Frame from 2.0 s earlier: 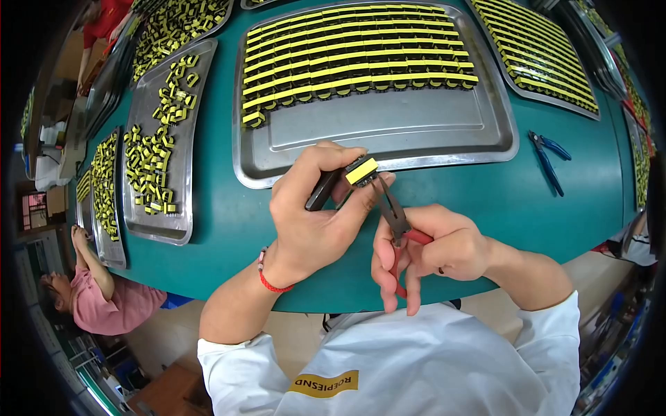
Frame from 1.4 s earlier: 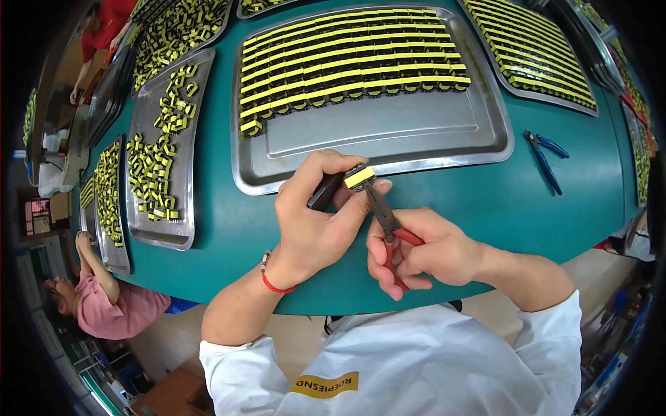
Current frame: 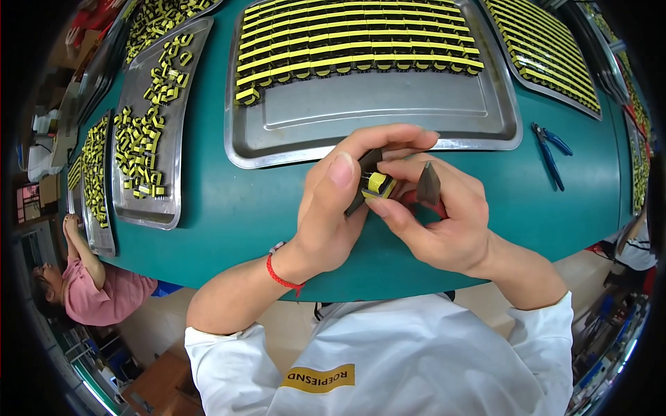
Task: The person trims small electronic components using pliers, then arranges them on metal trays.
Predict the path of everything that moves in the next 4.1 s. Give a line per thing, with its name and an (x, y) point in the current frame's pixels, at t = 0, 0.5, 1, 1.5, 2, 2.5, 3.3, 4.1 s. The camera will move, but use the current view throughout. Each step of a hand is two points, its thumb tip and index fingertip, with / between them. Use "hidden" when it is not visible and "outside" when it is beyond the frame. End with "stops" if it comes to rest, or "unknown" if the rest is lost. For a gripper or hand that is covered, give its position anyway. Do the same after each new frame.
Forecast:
red-handled pliers: (430, 191) (437, 165) (423, 181) (474, 157) (441, 187) (435, 177) (450, 186) (281, 80)
dark square plate: (364, 177) (361, 173) (361, 183) (335, 174) (380, 206) (369, 202) (227, 102) hidden
yellow and black component: (379, 186) (373, 170) (377, 170) (345, 189) (384, 193) (377, 189) (399, 179) hidden
left hand: (321, 152)/(417, 129) (314, 108)/(403, 114) (368, 124)/(390, 115) (382, 170)/(370, 117) (404, 216)/(397, 110) (405, 198)/(390, 104) (251, 67)/(253, 74) (261, 96)/(246, 83)
right hand: (381, 203)/(384, 170) (398, 188)/(393, 140) (397, 182)/(389, 154) (424, 176)/(429, 146) (392, 215)/(385, 175) (387, 200)/(380, 169) (396, 201)/(414, 167) (289, 92)/(300, 82)

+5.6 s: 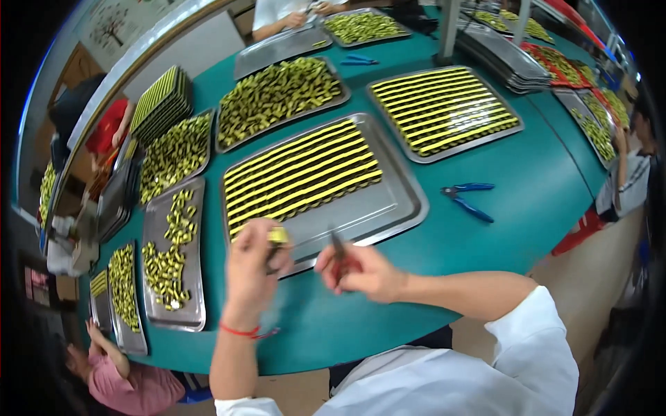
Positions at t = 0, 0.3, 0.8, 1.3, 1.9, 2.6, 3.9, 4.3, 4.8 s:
red-handled pliers: (340, 260) (348, 235) (356, 235) (338, 285) (337, 282) (337, 285) (338, 285) (336, 289) (343, 289)
dark square plate: (272, 257) (277, 264) (286, 275) (286, 285) (284, 282) (291, 280) (289, 279) (287, 278) (288, 286)
yellow and black component: (277, 236) (325, 269) (303, 258) (296, 256) (305, 255) (306, 257) (306, 256) (303, 255) (308, 264)
left hand: (260, 231)/(274, 227) (331, 272)/(331, 241) (312, 265)/(305, 248) (280, 255)/(306, 231) (298, 261)/(298, 231) (308, 262)/(304, 242) (311, 264)/(306, 244) (310, 261)/(304, 244) (311, 268)/(307, 248)
right hand: (342, 286)/(319, 267) (329, 259)/(329, 261) (350, 263)/(330, 246) (369, 314)/(333, 308) (363, 310)/(335, 304) (359, 310)/(331, 306) (364, 312)/(338, 308) (361, 313)/(330, 311) (368, 311)/(344, 313)

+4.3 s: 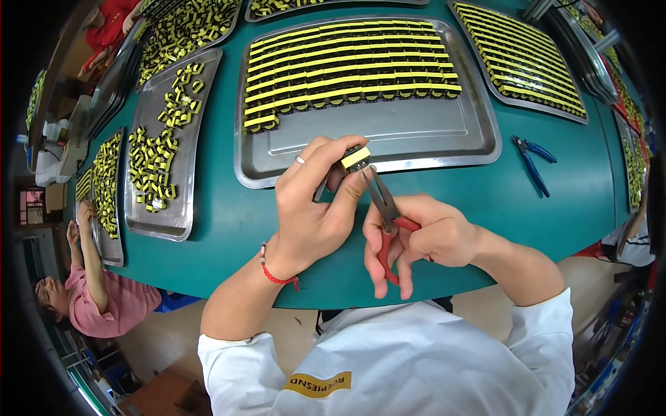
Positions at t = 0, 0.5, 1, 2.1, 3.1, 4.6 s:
red-handled pliers: (389, 215) (395, 218) (430, 196) (417, 199) (408, 207) (427, 196)
dark square plate: (324, 186) (325, 199) (325, 187) (339, 189) (355, 212) (340, 193)
yellow and black component: (356, 158) (361, 172) (357, 160) (366, 195) (367, 198) (352, 201)
left hand: (363, 169)/(361, 143) (360, 178)/(371, 149) (371, 171)/(364, 149) (297, 153)/(377, 123) (332, 155)/(393, 141) (371, 183)/(356, 120)
right hand: (415, 256)/(374, 244) (420, 255)/(389, 250) (397, 218)/(390, 189) (370, 216)/(373, 181) (375, 212)/(369, 180) (379, 232)/(371, 192)

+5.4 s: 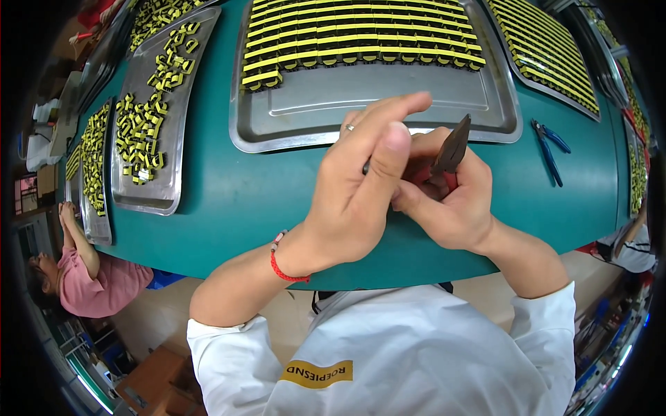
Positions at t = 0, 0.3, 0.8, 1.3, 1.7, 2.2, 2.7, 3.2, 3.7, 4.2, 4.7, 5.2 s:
red-handled pliers: (446, 161) (480, 204) (473, 167) (341, 77) (305, 67) (321, 68) (390, 198) (393, 200) (397, 199) (395, 203) (383, 200) (385, 203)
dark square plate: (367, 167) (327, 127) (269, 74) hidden hidden hidden (204, 86) (302, 138) (295, 148) (326, 185) (314, 164) (312, 175)
yellow and black component: (410, 169) (427, 168) (429, 149) (312, 91) (303, 84) (293, 75) stops
yellow and black component: hidden hidden hidden hidden hidden hidden (223, 59) (338, 118) (341, 135) (353, 143) (351, 141) (351, 149)
left hand: (396, 136)/(414, 101) (319, 77)/(347, 70) (309, 47)/(310, 64) (174, 100)/(164, 93) (176, 104)/(170, 94) (182, 95)/(170, 95) (221, 57)/(242, 40) (352, 131)/(350, 94) (326, 137)/(362, 102) (326, 133)/(391, 109) (348, 158)/(361, 110) (348, 155)/(363, 117)
right hand: (388, 191)/(391, 159) (409, 193)/(447, 154) (414, 171)/(440, 135) (329, 102)/(347, 93) (310, 82)/(320, 70) (315, 90)/(330, 82) (380, 212)/(371, 200) (407, 247)/(374, 229) (427, 258)/(384, 245) (423, 261)/(389, 249) (397, 248)/(369, 239) (403, 250)/(372, 242)

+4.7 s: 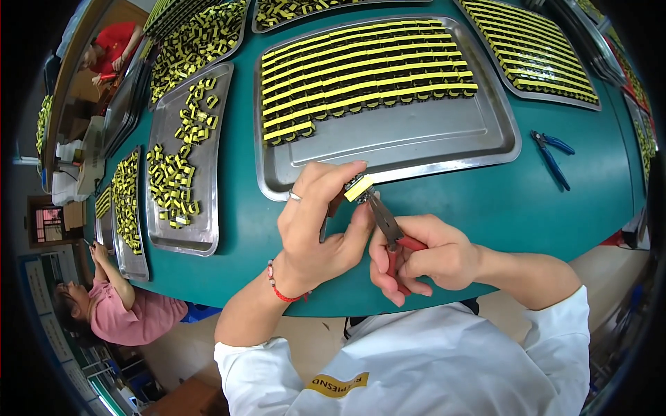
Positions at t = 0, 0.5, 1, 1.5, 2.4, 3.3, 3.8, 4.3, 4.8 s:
red-handled pliers: (393, 234) (395, 236) (394, 236) (396, 235) (392, 238) (397, 237) (400, 237) (402, 235) (435, 219)
left hand: (360, 201)/(363, 163) (360, 199)/(365, 169) (364, 201)/(363, 171) (365, 192)/(352, 169) (366, 203)/(370, 178) (369, 197)/(362, 174) (367, 199)/(364, 173) (374, 195)/(366, 174) (380, 200)/(374, 172)
right hand: (410, 274)/(383, 269) (415, 276)/(386, 271) (415, 278)/(385, 273) (421, 274)/(383, 272) (418, 279)/(386, 275) (422, 275)/(391, 274) (424, 274)/(395, 271) (414, 268)/(394, 262) (428, 242)/(406, 233)

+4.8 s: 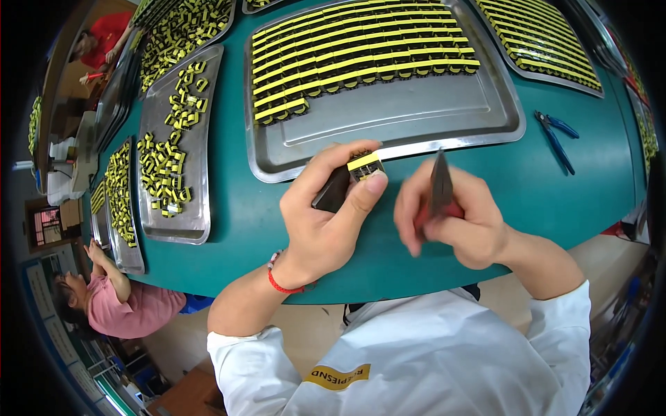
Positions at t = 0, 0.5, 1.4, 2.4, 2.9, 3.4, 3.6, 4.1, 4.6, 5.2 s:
red-handled pliers: (441, 200) (405, 226) (428, 197) (423, 192) (416, 200) (426, 189) (439, 163) (429, 167) (426, 181) (401, 195)
dark square plate: (332, 190) (323, 198) (342, 196) (353, 197) (360, 198) (363, 195) stops
yellow and black component: (365, 165) (363, 169) (379, 175) (379, 192) (377, 197) (388, 188) (399, 170) (378, 173) (380, 183) (374, 182)
left hand: (381, 178)/(374, 148) (375, 179)/(367, 144) (396, 186)/(390, 166) (303, 166)/(406, 138) (329, 156)/(408, 140) (358, 151)/(409, 140) (378, 127)/(421, 131) (349, 144)/(393, 130) (339, 140)/(401, 133) (340, 140)/(401, 147)
right hand: (433, 224)/(410, 214) (433, 267)/(398, 265) (394, 203)/(404, 175) (382, 212)/(384, 180) (378, 216)/(380, 182) (382, 200)/(382, 163) (402, 182)/(397, 138) (395, 190)/(389, 149) (403, 195)/(388, 167) (410, 185)/(385, 171)

